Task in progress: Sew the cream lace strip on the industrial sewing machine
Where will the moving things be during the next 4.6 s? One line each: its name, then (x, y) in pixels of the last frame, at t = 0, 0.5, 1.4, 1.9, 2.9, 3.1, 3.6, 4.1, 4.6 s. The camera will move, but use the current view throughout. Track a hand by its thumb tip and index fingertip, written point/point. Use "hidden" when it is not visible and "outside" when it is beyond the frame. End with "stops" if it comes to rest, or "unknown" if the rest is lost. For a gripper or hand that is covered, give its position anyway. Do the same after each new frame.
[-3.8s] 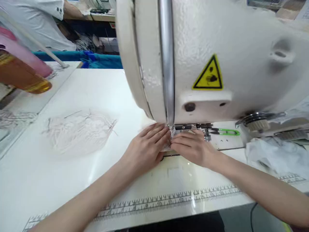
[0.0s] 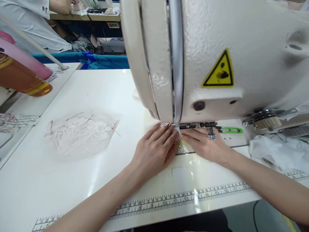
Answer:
cream lace piece: (169, 126) (167, 125) (161, 125) (159, 124) (164, 126) stops
cream lace piece: (82, 133) (82, 133) (82, 133) (82, 133) (75, 135) (80, 130) (18, 130) (184, 171) (176, 164)
left hand: (176, 144)/(180, 133) (177, 143)/(180, 131) (176, 143)/(178, 131) (175, 141)/(177, 128) (123, 132)/(121, 121) (102, 137)/(103, 132) (3, 116)/(57, 118) (182, 167)/(188, 154) (180, 153)/(183, 138)
right hand: (196, 137)/(183, 135) (196, 134)/(184, 132) (191, 136)/(179, 132) (191, 135)/(178, 131) (193, 133)/(184, 130) (193, 133)/(182, 130) (193, 132)/(183, 129) (195, 141)/(183, 143) (195, 134)/(188, 142)

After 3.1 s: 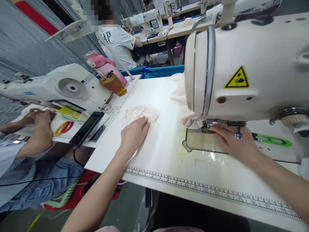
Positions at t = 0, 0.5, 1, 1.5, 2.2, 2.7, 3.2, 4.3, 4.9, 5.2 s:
cream lace piece: (140, 116) (119, 111) (207, 159) (200, 152) (190, 140) (190, 136) (193, 137) (195, 135) (197, 135) (198, 135)
left hand: (150, 123)/(150, 120) (116, 103)/(132, 107) (204, 158)/(211, 149) (205, 146)/(208, 135) (202, 138)/(205, 127) (201, 136)/(205, 126) (194, 168)/(196, 148) (197, 140)/(207, 132) (191, 139)/(205, 130) (195, 139)/(205, 129)
right hand: (219, 132)/(209, 128) (219, 131)/(210, 127) (220, 138)/(208, 138) (221, 133)/(213, 139) (216, 131)/(207, 134) (217, 131)/(209, 133) (219, 133)/(208, 133) (210, 140)/(202, 142) (209, 137)/(203, 142) (214, 136)/(207, 139)

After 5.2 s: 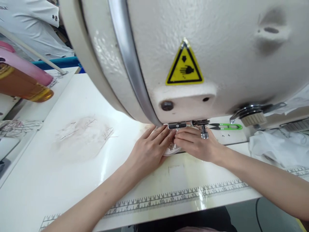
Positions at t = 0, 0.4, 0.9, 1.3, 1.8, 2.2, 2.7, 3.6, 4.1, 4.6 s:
cream lace piece: (167, 142) (167, 139) (164, 138) (161, 135) (159, 133) (159, 133) (160, 134) (159, 133) (159, 130) (162, 135)
left hand: (166, 145)/(175, 132) (169, 145)/(177, 131) (163, 147)/(173, 136) (159, 144)/(171, 133) (163, 145)/(169, 132) (167, 145)/(170, 131) (170, 145)/(172, 131) (168, 145)/(176, 135) (162, 143)/(171, 135) (166, 147)/(163, 149)
right hand: (185, 137)/(178, 142) (186, 136)/(181, 138) (180, 140)/(174, 143) (179, 139)/(172, 143) (180, 139)/(174, 144) (183, 138)/(177, 143) (187, 133)/(180, 136) (188, 132)/(180, 132) (184, 135)/(176, 139) (178, 145)/(175, 150)

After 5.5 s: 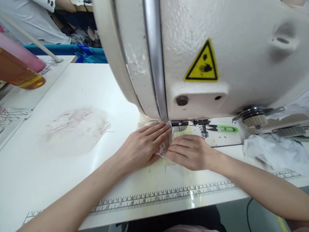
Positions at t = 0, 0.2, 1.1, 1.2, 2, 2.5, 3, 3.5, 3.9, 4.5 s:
cream lace piece: (160, 136) (160, 136) (163, 136) (164, 136) (161, 132) (160, 130) (160, 129) (160, 127) (158, 126) (152, 122)
left hand: (164, 146)/(172, 131) (163, 145)/(172, 131) (167, 145)/(171, 128) (167, 145)/(171, 128) (169, 146)/(175, 134) (166, 144)/(175, 136) (162, 140)/(170, 133) (163, 138)/(168, 131) (165, 139)/(169, 129) (167, 139)/(170, 129)
right hand: (170, 153)/(171, 155) (169, 151)/(170, 155) (179, 141)/(174, 147) (181, 139)/(175, 145) (181, 138)/(180, 135) (179, 143)/(181, 137) (173, 149)/(176, 141) (172, 145)/(176, 136) (175, 142)/(176, 132) (177, 139)/(177, 127)

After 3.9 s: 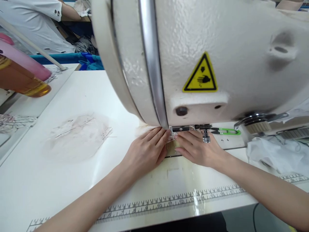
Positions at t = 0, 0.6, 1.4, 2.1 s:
cream lace piece: (159, 131) (153, 127) (148, 127) (144, 129)
right hand: (176, 147)/(178, 137) (179, 143)/(178, 131) stops

